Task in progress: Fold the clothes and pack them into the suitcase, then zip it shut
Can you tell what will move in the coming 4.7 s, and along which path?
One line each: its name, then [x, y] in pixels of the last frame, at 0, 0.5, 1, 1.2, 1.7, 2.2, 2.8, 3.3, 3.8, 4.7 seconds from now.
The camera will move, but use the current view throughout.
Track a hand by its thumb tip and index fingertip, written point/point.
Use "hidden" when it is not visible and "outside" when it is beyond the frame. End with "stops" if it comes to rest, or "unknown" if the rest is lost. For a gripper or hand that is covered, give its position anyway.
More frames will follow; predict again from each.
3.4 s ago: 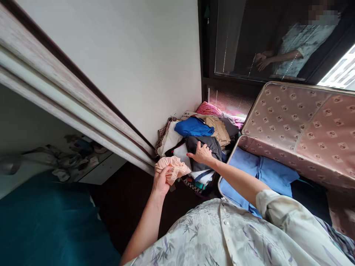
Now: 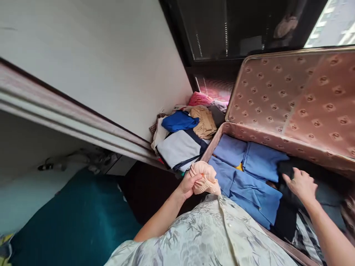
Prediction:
peach garment: [205, 178] [159, 170] [142, 170] [145, 168] [154, 165] [149, 167] [172, 157] [198, 167] [211, 180] [250, 199]
light gray folded garment: [179, 149] [179, 149] [179, 146] [178, 148] [178, 146] [178, 144] [269, 149] [319, 241] [307, 228] [308, 227]
left hand: [205, 177]/[203, 166] [154, 171]/[159, 161] [138, 171]/[143, 163] [140, 168]/[146, 160] [152, 164]/[156, 159] [145, 166]/[151, 160] [167, 157]/[173, 147] [196, 168]/[199, 154] [209, 179]/[211, 167] [262, 216]/[266, 209]
right hand: [283, 172]/[289, 168] [180, 163]/[182, 155] [175, 151]/[176, 145] [180, 147]/[180, 143] [168, 164]/[171, 146] [177, 148]/[178, 143] [274, 170]/[278, 159] [335, 230]/[327, 220] [318, 214]/[314, 197] [247, 206]/[248, 186]

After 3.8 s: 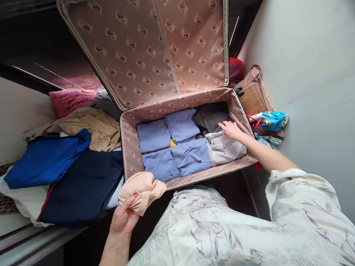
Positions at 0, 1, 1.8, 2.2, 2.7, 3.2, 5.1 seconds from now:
peach garment: [142, 191] [184, 173] [198, 134] [196, 134] [198, 131] [183, 140] [155, 144]
left hand: [136, 195]/[135, 177] [193, 178]/[196, 167] [156, 195]/[157, 187] [152, 196]/[154, 189] [151, 192]/[152, 186] [115, 210]/[121, 200] [124, 206]/[132, 197]
right hand: [224, 135]/[219, 126] [185, 177]/[180, 159] [201, 126]/[200, 122] [195, 143]/[192, 136] [196, 138]/[195, 130] [182, 130]/[183, 125] [169, 144]/[175, 137]

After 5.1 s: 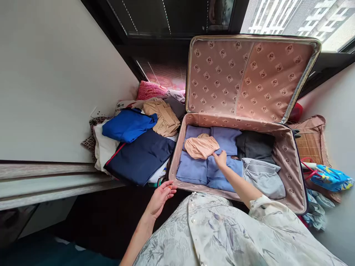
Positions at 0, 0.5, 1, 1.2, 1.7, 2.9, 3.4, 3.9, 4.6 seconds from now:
peach garment: [201, 146] [230, 147] [265, 149] [262, 149] [258, 145] [256, 152] stops
bright blue folded garment: [129, 125] [129, 125] [129, 125] [129, 125] [129, 125] [129, 125] [127, 123] [125, 122] [188, 168]
left hand: [174, 186]/[175, 182] [179, 180]/[178, 176] [189, 178]/[186, 175] [193, 179]/[190, 176] [194, 185]/[189, 181] [176, 181]/[175, 177] unknown

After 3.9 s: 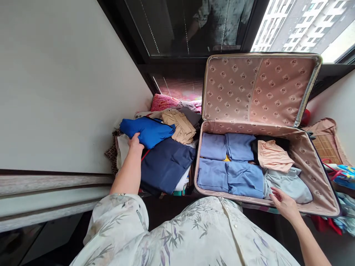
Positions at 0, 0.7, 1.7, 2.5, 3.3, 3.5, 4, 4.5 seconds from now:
bright blue folded garment: [146, 131] [219, 171] [216, 147] [218, 144] stops
left hand: [140, 130]/[136, 131] [214, 165]/[222, 155] [210, 159]/[212, 153] [150, 180]/[141, 182] [158, 174]/[157, 171] [160, 173]/[157, 167] [152, 175]/[142, 175] [143, 172]/[137, 169]
right hand: [271, 194]/[270, 191] [230, 182]/[223, 155] [217, 151]/[218, 143] [220, 154]/[220, 147] [193, 162]/[188, 155] [187, 159]/[182, 151] [178, 151]/[182, 144] [178, 151]/[178, 147]

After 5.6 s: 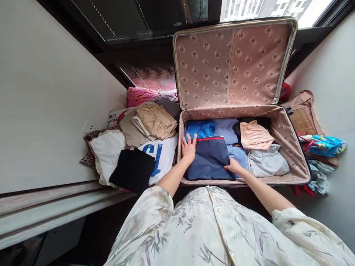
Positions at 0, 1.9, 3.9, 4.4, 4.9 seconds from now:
peach garment: [256, 136] hidden [240, 137] [240, 141] [239, 145]
navy garment with red stripe: [210, 158] hidden hidden [251, 136] [253, 127]
left hand: [195, 148]/[195, 135] [216, 149]/[215, 137] [250, 143]/[245, 138] unknown

